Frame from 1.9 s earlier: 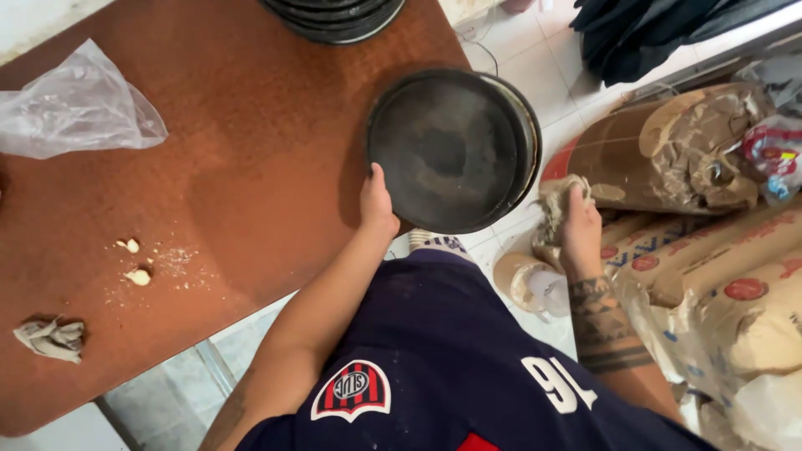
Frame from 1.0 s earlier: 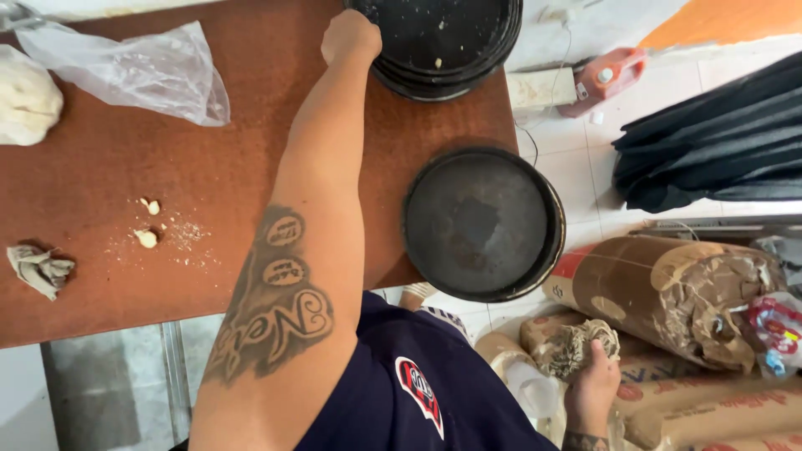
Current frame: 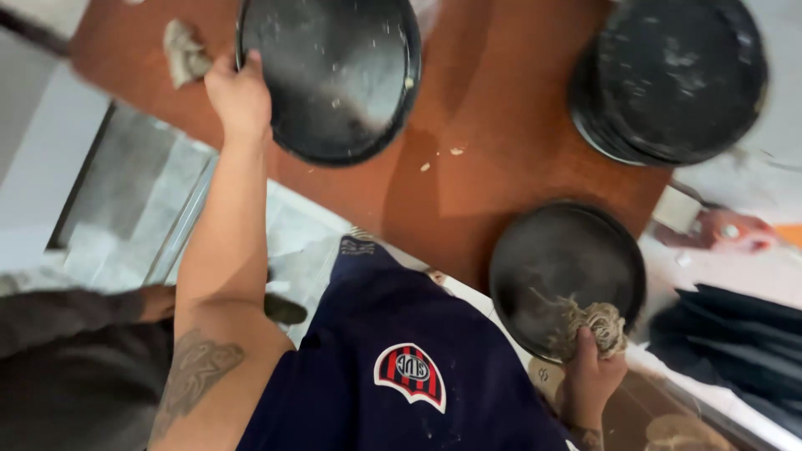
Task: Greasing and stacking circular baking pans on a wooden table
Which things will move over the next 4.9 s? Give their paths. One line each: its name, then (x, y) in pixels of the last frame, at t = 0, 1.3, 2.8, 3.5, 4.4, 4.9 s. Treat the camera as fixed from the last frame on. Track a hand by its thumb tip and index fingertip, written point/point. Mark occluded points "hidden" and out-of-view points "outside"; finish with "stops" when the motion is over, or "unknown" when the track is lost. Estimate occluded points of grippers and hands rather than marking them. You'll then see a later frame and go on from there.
stringy beige greasing rag: (594, 328) (511, 44) outside outside (451, 69) (372, 102)
round black baking pan: (328, 69) (408, 56) outside (396, 19) outside outside
left hand: (261, 54)/(259, 69) (332, 47)/(338, 60) outside (309, 8)/(305, 19) outside/(278, 6) (306, 24)/(296, 18)
right hand: (589, 332)/(595, 326) (468, 67)/(500, 53) (321, 21)/(338, 43) (406, 13)/(441, 2) (472, 67)/(470, 58) (383, 109)/(388, 110)

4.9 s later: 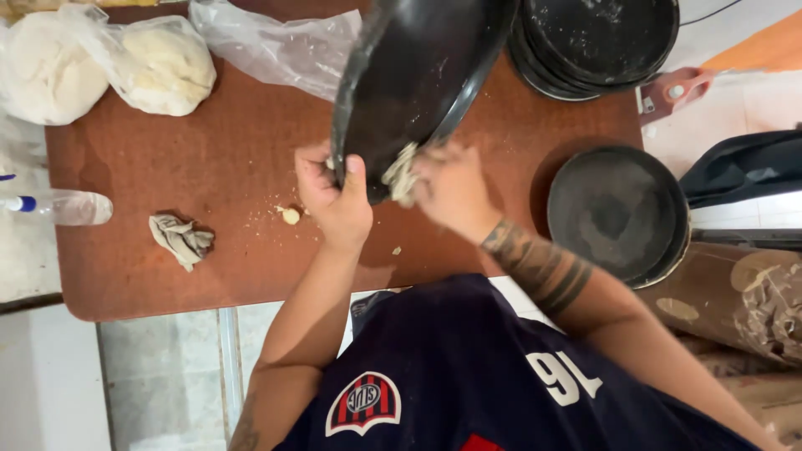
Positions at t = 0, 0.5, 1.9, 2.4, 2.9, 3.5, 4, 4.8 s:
stringy beige greasing rag: (403, 173) (507, 38) (417, 144) (509, 58) (477, 111) (475, 6) (555, 99) (533, 105)
round black baking pan: (420, 81) (396, 80) (399, 63) (400, 88) (394, 86) (406, 89) (439, 99) (431, 152)
left hand: (351, 153)/(332, 152) (333, 142)/(326, 147) (349, 153)/(328, 155) (340, 153)/(330, 159) (325, 160)/(310, 160) (336, 157)/(327, 165) (341, 164)/(327, 154) (351, 160)/(364, 147)
right hand: (417, 173)/(421, 171) (494, 66)/(502, 32) (426, 150)/(435, 142) (484, 62)/(494, 55) (479, 109)/(474, 123) (471, 62)/(481, 61) (557, 87)/(536, 84) (548, 96)/(558, 72)

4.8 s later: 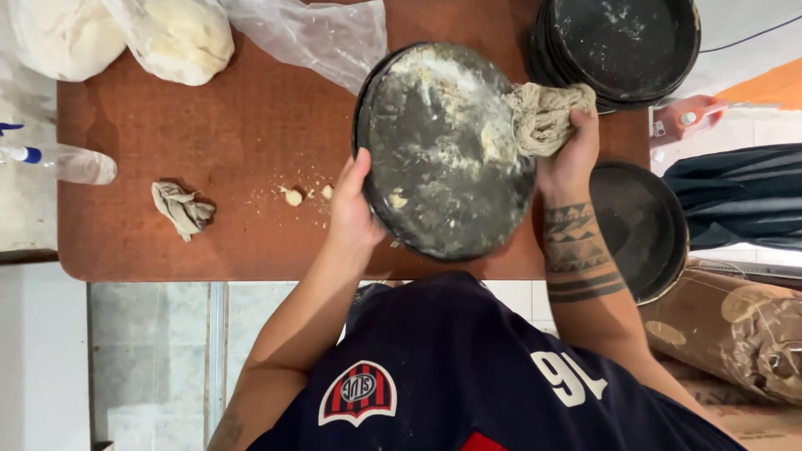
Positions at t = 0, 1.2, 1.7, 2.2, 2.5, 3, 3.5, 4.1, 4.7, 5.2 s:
stringy beige greasing rag: (549, 116) (427, 139) (467, 146) (423, 189) (401, 132) (550, 208) (695, 321) (663, 315) (736, 352) (716, 366)
round black baking pan: (445, 150) (393, 99) (391, 121) (391, 118) (412, 114) (464, 141) (592, 227) (606, 233) (615, 227) (615, 227)
round black baking pan: (624, 38) (624, 38) (624, 38) (624, 38) (624, 38) hidden hidden hidden hidden (633, 52)
left hand: (365, 148)/(379, 138) (374, 146)/(385, 156) (352, 154)/(372, 155) (342, 151)/(365, 145) (362, 168)/(382, 158) (392, 211)/(400, 203) (587, 301)/(621, 298) (567, 257)/(591, 261) (599, 151)/(577, 132) (572, 33)/(561, 40)
right hand: (566, 109)/(577, 87) (413, 150)/(408, 146) (457, 153)/(459, 149) (421, 218)/(416, 209) (409, 150)/(406, 138) (562, 189)/(557, 190) (682, 272)/(669, 286) (662, 293)/(658, 317) (756, 337)/(734, 344) (728, 344)/(708, 353)

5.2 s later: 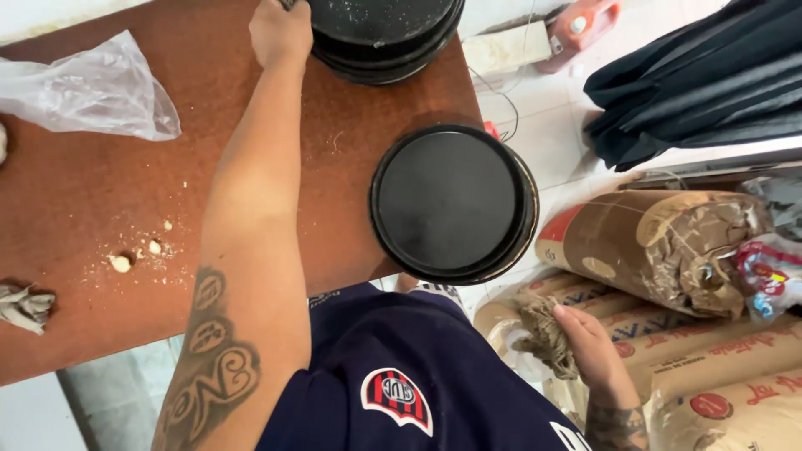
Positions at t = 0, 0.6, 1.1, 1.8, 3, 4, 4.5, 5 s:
stringy beige greasing rag: (546, 333) (464, 308) (344, 300) (125, 229) outside (176, 203) (193, 178) (32, 145)
round black baking pan: (380, 10) (180, 120) (189, 196) (142, 190) (119, 181) outside outside outside
left hand: (296, 14)/(291, 25) (83, 145)/(100, 143) (167, 225)/(164, 212) (76, 237)/(79, 213) (119, 266)/(81, 221) outside outside (11, 258)/(10, 229)
right hand: (555, 307)/(541, 320) (462, 278)/(455, 294) (346, 276)/(346, 279) (128, 241)/(125, 234) (6, 167)/(3, 157) (180, 226)/(174, 218) (204, 167)/(199, 160) (38, 141)/(38, 134)

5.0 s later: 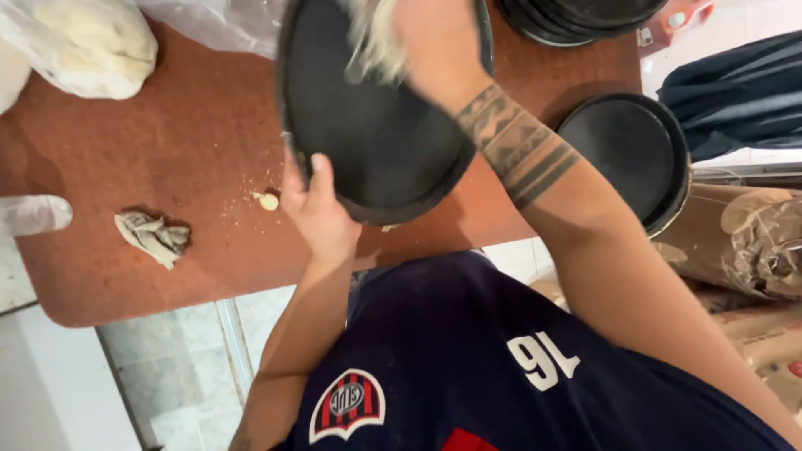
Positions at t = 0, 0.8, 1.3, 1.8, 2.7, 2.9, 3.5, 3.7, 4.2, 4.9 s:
stringy beige greasing rag: (373, 38) (437, 88) (385, 206) (384, 57) (563, 217) (778, 283) (779, 278) (713, 232) (504, 194) (530, 223)
round black baking pan: (382, 100) (341, 95) (375, 91) (414, 120) (508, 104) (576, 145) (604, 166) (617, 165) stops
left hand: (321, 159)/(299, 131) (325, 166)/(258, 137) (313, 141)/(281, 121) (363, 191)/(334, 138) (445, 150)/(417, 108) (513, 165)/(504, 135) (540, 171)/(518, 150) (556, 172)/(546, 163) (504, 170)/(500, 175) (450, 224)/(451, 197)
right hand: (385, 34)/(383, 27) (425, 125)/(431, 116) (386, 198)/(389, 198) (357, 101)/(346, 97) (609, 227)/(610, 215) outside outside (727, 246)/(725, 236) (560, 222)/(558, 173) (535, 238)/(546, 220)

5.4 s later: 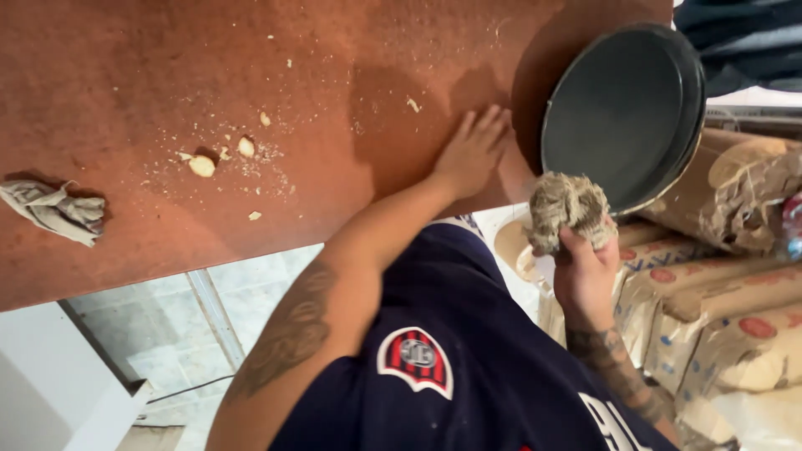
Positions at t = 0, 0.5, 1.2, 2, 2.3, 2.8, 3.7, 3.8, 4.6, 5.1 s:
stringy beige greasing rag: (568, 213) (605, 151) (668, 149) (589, 169) (613, 180) (701, 157) (344, 56) outside (428, 42) (291, 91)
round black baking pan: outside outside outside outside outside outside (406, 90) (390, 120) (329, 83) (384, 23)
left hand: (496, 161)/(509, 130) (358, 113)/(315, 90) outside (308, 66)/(289, 41) outside outside (332, 142)/(317, 115) (308, 154)/(301, 132) (286, 203)/(238, 136) (285, 156)/(259, 116)
right hand: (564, 230)/(588, 210) (618, 177)/(646, 154) (671, 169)/(680, 153) (580, 191)/(607, 166) (609, 205)/(629, 186) (701, 173)/(706, 151) (353, 123)/(339, 107) (354, 51)/(353, 31) (402, 82)/(414, 49) (329, 160)/(324, 126)

